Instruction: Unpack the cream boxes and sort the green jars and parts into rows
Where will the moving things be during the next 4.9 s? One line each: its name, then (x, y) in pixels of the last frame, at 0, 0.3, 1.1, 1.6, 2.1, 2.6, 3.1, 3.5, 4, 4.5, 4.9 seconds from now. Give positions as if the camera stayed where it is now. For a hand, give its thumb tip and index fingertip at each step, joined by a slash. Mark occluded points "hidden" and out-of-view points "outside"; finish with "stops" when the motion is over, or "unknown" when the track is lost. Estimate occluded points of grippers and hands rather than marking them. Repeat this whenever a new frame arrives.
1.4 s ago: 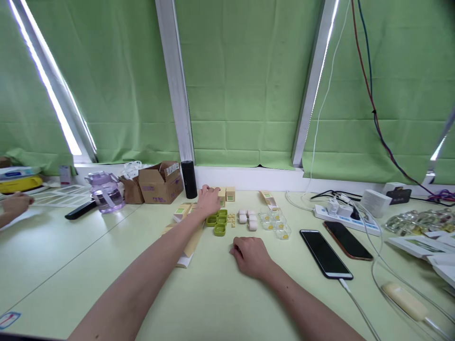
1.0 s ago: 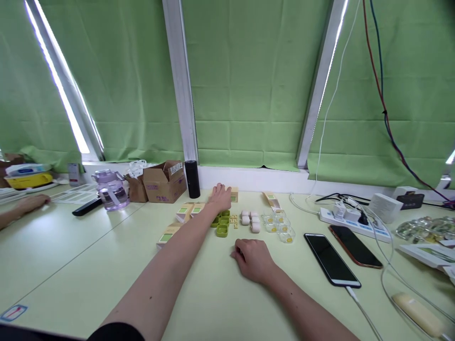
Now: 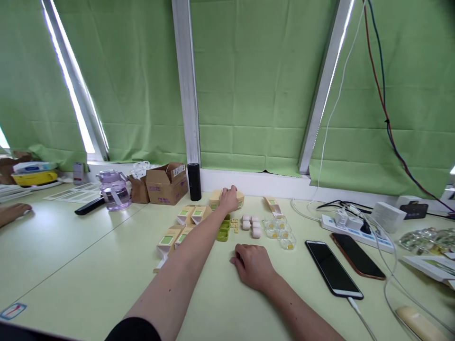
beige cream box with green label: (239, 199) (242, 199) (243, 245) (243, 245) (242, 247) (243, 247) (245, 246) (245, 245) (242, 238) stops
left hand: (237, 201)/(237, 192) (238, 200)/(237, 191) (225, 241)/(237, 225) (225, 247)/(236, 236) (228, 244)/(233, 243) (230, 251)/(236, 231) (240, 256)/(239, 236) (243, 255)/(239, 239) (239, 247)/(236, 232) (234, 247)/(239, 241) (236, 246)/(242, 241)
right hand: (236, 259)/(239, 260) (247, 244)/(246, 248) (261, 248)/(258, 245) (256, 255)/(252, 259) (259, 248)/(253, 248) (262, 246)/(255, 241) (262, 246)/(256, 241) (263, 242)/(259, 237) (261, 243)/(259, 232) (252, 254)/(255, 236) (251, 253)/(254, 235)

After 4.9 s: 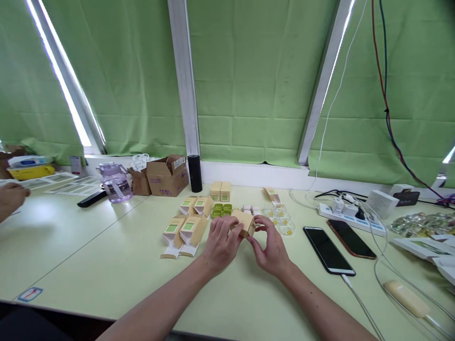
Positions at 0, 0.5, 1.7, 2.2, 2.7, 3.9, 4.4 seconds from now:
left hand: (238, 232)/(243, 227) (242, 236)/(245, 225) (244, 241)/(247, 229) (243, 240)/(246, 218) (243, 240)/(245, 217) (241, 239)/(243, 216) (242, 240)/(251, 222)
right hand: (252, 237)/(255, 221) (252, 235)/(256, 221) (268, 222)/(267, 212) (271, 229)/(257, 221) (262, 228)/(253, 223) (260, 232)/(249, 229) (254, 232)/(253, 235)

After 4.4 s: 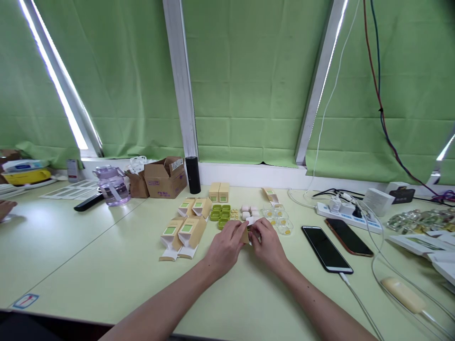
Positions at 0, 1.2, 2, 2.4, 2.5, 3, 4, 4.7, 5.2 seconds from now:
beige cream box with green label: (247, 231) (244, 228) (232, 218) (228, 216) (227, 217) (231, 218) (233, 220) (251, 216) (249, 218)
green jar lid with white inner pot: hidden (248, 253) (257, 250) (256, 228) (255, 228) (250, 233) stops
left hand: (240, 241)/(250, 222) (241, 238)/(251, 225) (228, 227)/(229, 207) (228, 217)/(222, 204) (227, 215)/(221, 205) (223, 216)/(221, 208) (228, 218)/(232, 212) (239, 229)/(239, 213) (242, 230)/(240, 216)
right hand: (253, 233)/(251, 235) (243, 239)/(251, 242) (259, 242)/(255, 246) (257, 220)/(256, 223) (256, 220)/(254, 223) (251, 226)/(248, 228) (245, 232)/(246, 219) (257, 221)/(253, 220) (253, 223)/(252, 222)

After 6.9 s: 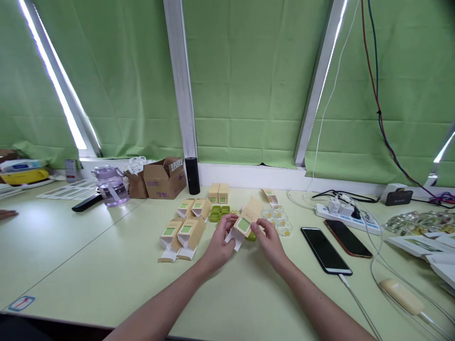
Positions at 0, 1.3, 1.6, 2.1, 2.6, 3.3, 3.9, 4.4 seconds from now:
beige cream box with green label: (246, 221) (247, 223) (247, 225) (246, 224) (247, 224) (247, 231) (237, 198) (243, 188)
left hand: (240, 240)/(238, 219) (245, 238)/(239, 218) (242, 230)/(238, 220) (237, 225)/(232, 221) (240, 227)/(237, 226) (226, 231)/(233, 230) (226, 210)/(225, 209) (241, 185)/(239, 191)
right hand: (253, 223)/(250, 226) (253, 222)/(253, 224) (252, 224)/(254, 220) (250, 228)/(246, 227) (252, 227)/(247, 226) (259, 231)/(257, 223) (259, 223)/(258, 223) (262, 222)/(259, 221)

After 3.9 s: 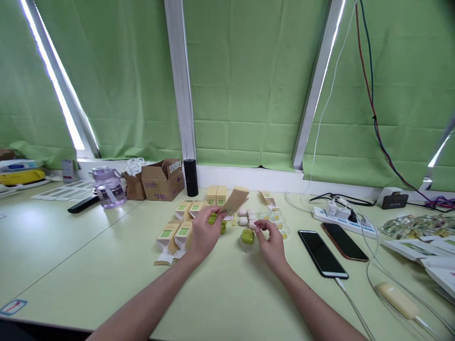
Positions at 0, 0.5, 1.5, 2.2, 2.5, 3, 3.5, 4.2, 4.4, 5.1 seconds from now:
beige cream box with green label: (235, 201) (241, 191) (256, 199) stops
green jar lid with white inner pot: (247, 236) (247, 236) (247, 236) (247, 236) (247, 236) (245, 232) (241, 223) (227, 217) stops
clear plastic jar shell: (247, 246) (247, 246) (247, 246) (247, 246) (247, 246) (246, 243) (244, 240) (248, 228) (252, 229) (260, 229)
left hand: (224, 212)/(223, 212) (239, 188)/(237, 194) (255, 204)/(253, 199) (249, 201)/(249, 194) (252, 228)/(245, 221) (248, 240)/(247, 229) (241, 227)/(240, 218) (223, 217)/(222, 215) stops
right hand: (257, 226)/(255, 226) (259, 225)/(257, 224) (260, 223)/(258, 222) (263, 225)/(260, 221) (262, 239)/(256, 225) (253, 245)/(250, 229) (246, 246)/(248, 229) (253, 230)/(253, 223) (258, 228)/(256, 225) (257, 233)/(255, 233)

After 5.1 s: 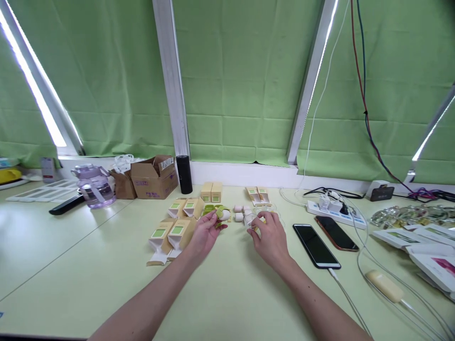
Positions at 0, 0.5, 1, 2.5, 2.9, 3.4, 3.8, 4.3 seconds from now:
green jar lid with white inner pot: (223, 214) (223, 215) (223, 215) (235, 223) (240, 226) (244, 224) (250, 222) (243, 226)
clear plastic jar shell: (256, 224) (264, 227) (264, 225) hidden hidden (266, 220) hidden hidden
left hand: (218, 215)/(218, 213) (218, 215)/(218, 213) (219, 215)/(219, 213) (229, 221)/(230, 223) (234, 224)/(235, 229) (231, 221)/(232, 227) (231, 220)/(228, 222) (236, 227)/(234, 218)
right hand: (253, 229)/(251, 229) (265, 230)/(265, 232) (268, 230)/(268, 230) (244, 234)/(244, 222) (244, 234)/(243, 220) (249, 223)/(246, 222) (253, 221)/(250, 220) (246, 231)/(244, 221)

